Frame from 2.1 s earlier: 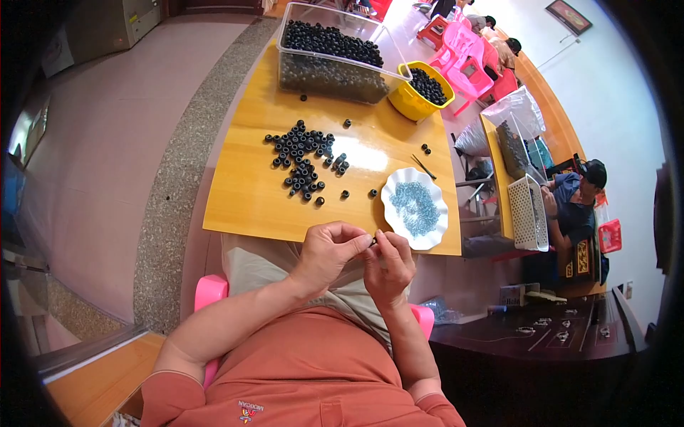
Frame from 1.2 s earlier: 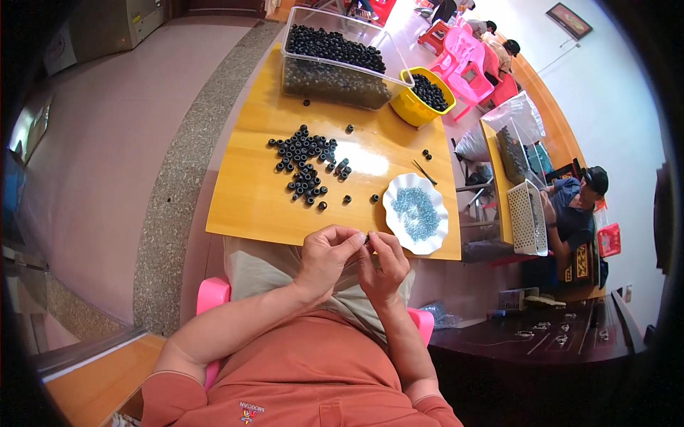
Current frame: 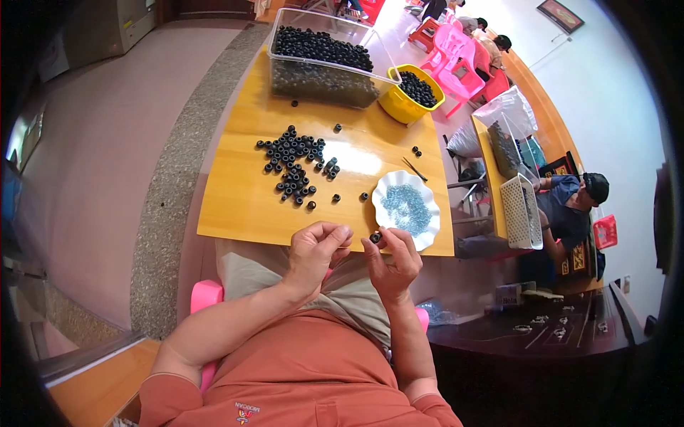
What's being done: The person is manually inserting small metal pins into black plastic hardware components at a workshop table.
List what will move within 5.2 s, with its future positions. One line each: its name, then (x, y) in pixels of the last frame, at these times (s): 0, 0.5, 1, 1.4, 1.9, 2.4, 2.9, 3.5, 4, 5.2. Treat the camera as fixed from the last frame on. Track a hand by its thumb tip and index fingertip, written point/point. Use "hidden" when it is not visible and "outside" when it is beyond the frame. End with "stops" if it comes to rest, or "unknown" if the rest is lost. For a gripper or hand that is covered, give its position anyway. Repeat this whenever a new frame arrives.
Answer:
black plastic bead: (375, 237) (373, 239) (367, 240) (375, 215) hidden hidden hidden hidden hidden hidden
left hand: (342, 228)/(347, 232) (344, 229)/(348, 235) (341, 231)/(346, 237) (340, 234)/(344, 239) (340, 237)/(341, 242) (341, 238)/(342, 243) (345, 242)/(346, 246) (352, 239)/(352, 244) (354, 244)/(355, 248) (359, 251)/(359, 256)
right hand: (365, 240)/(382, 229) (366, 242)/(380, 232) (362, 244)/(371, 235) (371, 222)/(377, 207) (436, 99)/(440, 94) (386, 168)/(386, 160) (368, 205)/(367, 192) (372, 204)/(372, 188) (381, 232)/(386, 223) (390, 246)/(390, 240)

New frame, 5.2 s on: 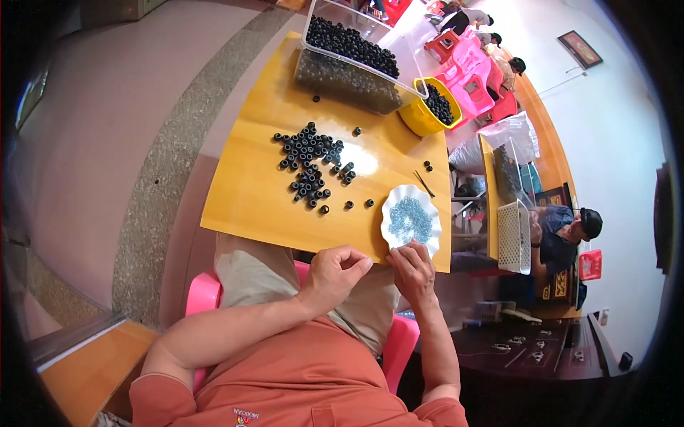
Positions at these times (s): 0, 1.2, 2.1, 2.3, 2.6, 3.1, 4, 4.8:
black plastic bead: (348, 205) (349, 206) hidden hidden hidden (346, 227) (359, 242) (363, 246)
left hand: (367, 262)/(365, 266) (363, 251)/(362, 257) (345, 231)/(346, 228) (344, 229)/(344, 226) (346, 230)/(344, 229) (343, 227)/(342, 228) (352, 237)/(353, 238) (356, 240)/(359, 241)
right hand: (393, 258)/(395, 252) (354, 213)/(354, 205) (351, 238)/(356, 223) (352, 242)/(351, 223) (367, 191)/(362, 175) (373, 194)/(368, 181) (352, 252)/(359, 242) (355, 256)/(365, 250)

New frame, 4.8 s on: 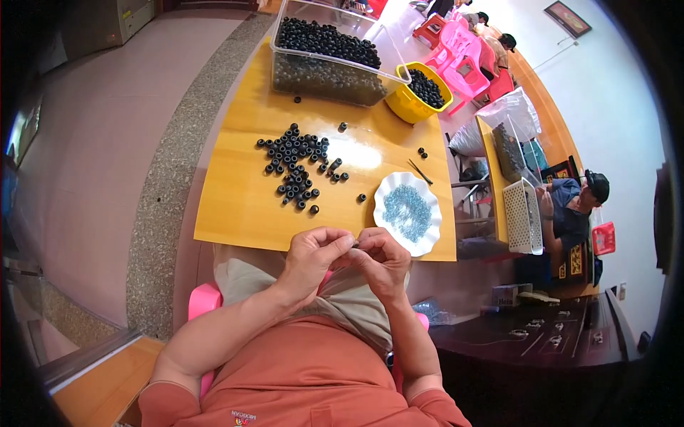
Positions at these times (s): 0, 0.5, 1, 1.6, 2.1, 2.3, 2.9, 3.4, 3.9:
black plastic bead: (355, 243) (362, 245) (365, 244) (363, 240) (357, 237) (354, 237) (353, 244) (328, 260) hidden
left hand: (347, 239)/(352, 239) (352, 244)/(359, 240) (353, 247)/(359, 237) (347, 239)/(355, 229) (341, 232)/(353, 228) (338, 225)/(353, 230) (336, 226)/(346, 239) (325, 235)/(341, 239) (338, 236)/(358, 240)
right hand: (350, 255)/(359, 248) (357, 256)/(366, 247) (360, 260)/(372, 246) (364, 260)/(372, 248) (360, 261)/(364, 253) (360, 261)/(363, 253) (366, 259)/(370, 248) (340, 265)/(337, 246) (361, 258)/(359, 248)

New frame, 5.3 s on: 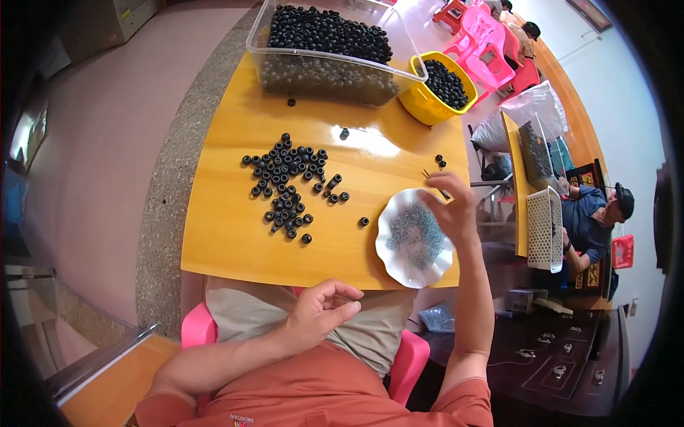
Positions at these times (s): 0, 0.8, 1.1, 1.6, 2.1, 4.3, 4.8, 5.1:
black plastic bead: (363, 222) (360, 227) (352, 237) (342, 244) (355, 284) hidden hidden hidden
left hand: (355, 307)/(359, 296) (357, 298)/(360, 291) (349, 284)/(350, 278) (335, 268)/(339, 264) (344, 280)/(347, 274) (346, 282)/(345, 276) unknown
right hand: (423, 196)/(430, 187) (365, 231)/(367, 219) (361, 241)/(357, 230) (350, 247)/(346, 237) (357, 283)/(353, 273) (406, 248)/(403, 240) stops

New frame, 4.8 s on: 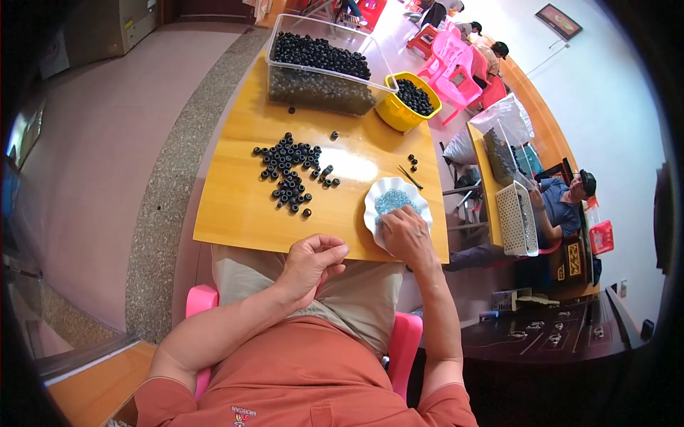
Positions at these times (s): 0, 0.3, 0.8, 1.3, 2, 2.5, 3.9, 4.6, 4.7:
right hand: (388, 224)/(386, 222) (391, 224)/(388, 221) (394, 225)/(389, 217) (395, 229)/(391, 223) (396, 229)/(391, 224) (398, 227)/(395, 221) (365, 257)/(366, 256) stops

